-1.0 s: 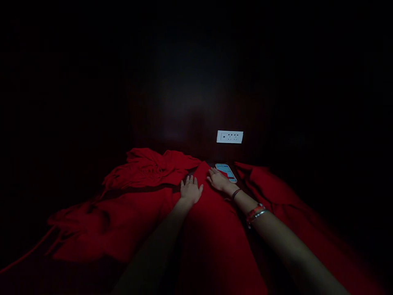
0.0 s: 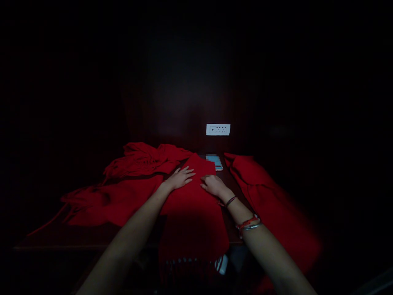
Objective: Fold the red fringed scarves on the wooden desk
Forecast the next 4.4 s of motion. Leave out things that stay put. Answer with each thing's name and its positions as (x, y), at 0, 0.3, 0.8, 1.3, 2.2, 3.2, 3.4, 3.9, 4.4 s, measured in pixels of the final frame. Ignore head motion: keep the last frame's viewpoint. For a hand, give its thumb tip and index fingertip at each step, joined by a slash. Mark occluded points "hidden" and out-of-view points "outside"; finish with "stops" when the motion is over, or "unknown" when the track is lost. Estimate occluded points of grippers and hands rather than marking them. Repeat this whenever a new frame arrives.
red fringed scarf: (192, 195) (193, 195) (193, 195) (193, 195) (187, 193) (197, 185) (198, 184) (206, 189) (206, 185)
right hand: (201, 185)/(201, 182) (202, 183)/(202, 184) (204, 180)/(202, 182) (208, 187)/(203, 188) (198, 181)/(201, 169) (223, 156)/(223, 153) (229, 149)/(231, 146) (246, 155)/(254, 149) (270, 135)/(273, 132)

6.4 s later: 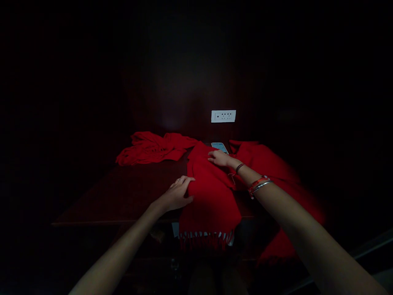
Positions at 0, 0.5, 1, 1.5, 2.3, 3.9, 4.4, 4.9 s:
red fringed scarf: (209, 184) (205, 183) (207, 177) (210, 178) (210, 179) (217, 183) (211, 181) (209, 181)
left hand: (193, 196)/(196, 181) (183, 189)/(187, 176) (195, 194)/(193, 175) (191, 201)/(197, 185) (197, 186)/(198, 171) (204, 203)/(214, 185) (197, 193)/(201, 193) (191, 195)/(192, 196)
right hand: (209, 159)/(210, 160) (194, 157)/(196, 156) (218, 165)/(219, 165) (240, 160)/(241, 159) (236, 162)/(233, 160) unknown

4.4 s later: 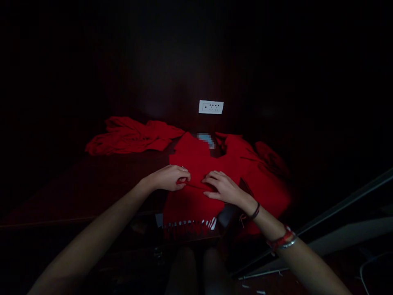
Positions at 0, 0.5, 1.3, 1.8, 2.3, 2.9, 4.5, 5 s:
left hand: (184, 183)/(187, 184) (177, 186)/(178, 187) (174, 186)/(177, 189) (174, 187)/(183, 173) (170, 188)/(168, 167) (172, 187)/(170, 166) unknown
right hand: (205, 192)/(202, 181) (207, 185)/(206, 188) (208, 186)/(208, 190) (199, 187)/(191, 181) (172, 156)/(175, 158) (175, 148)/(176, 148) (204, 157)/(200, 152) (203, 158)/(200, 153)

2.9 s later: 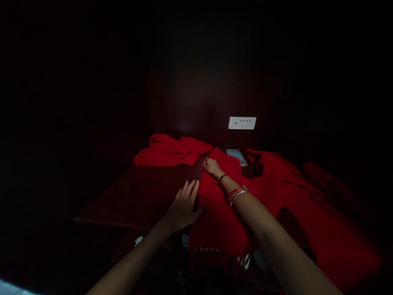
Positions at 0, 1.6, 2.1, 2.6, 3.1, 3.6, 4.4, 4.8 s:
red fringed scarf: (222, 197) (219, 193) (219, 194) (220, 193) (223, 194) (224, 192) (232, 191) (235, 195)
right hand: (204, 164)/(205, 164) (234, 176)/(231, 170) (234, 177)/(230, 171) (237, 175)/(235, 170) (241, 166)/(241, 164) (242, 169)/(241, 167) (252, 201)/(243, 190) (254, 210)/(247, 200)

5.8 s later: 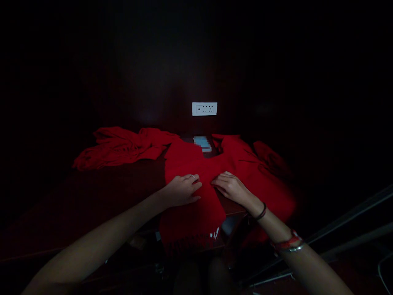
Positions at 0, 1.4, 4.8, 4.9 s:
red fringed scarf: (198, 179) (198, 180) (209, 177) (219, 174)
left hand: (198, 195)/(198, 187) (190, 191)/(194, 194) (168, 162)/(165, 150) (168, 161)/(164, 150)
right hand: (216, 186)/(211, 185) (219, 185)/(217, 189) (205, 139)/(207, 136) unknown

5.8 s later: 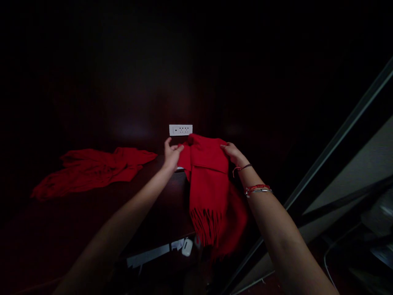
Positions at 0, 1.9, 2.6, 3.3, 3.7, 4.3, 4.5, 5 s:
red fringed scarf: (208, 174) (145, 201) (151, 200) (156, 199) (157, 200) (150, 201) (150, 202) (151, 205)
right hand: (220, 146)/(219, 145) (173, 181)/(172, 177) (177, 178)/(173, 170) (179, 180)/(177, 171) (180, 180)/(178, 171) (177, 176)/(179, 167) (178, 179)/(182, 170) (184, 207)/(190, 190)

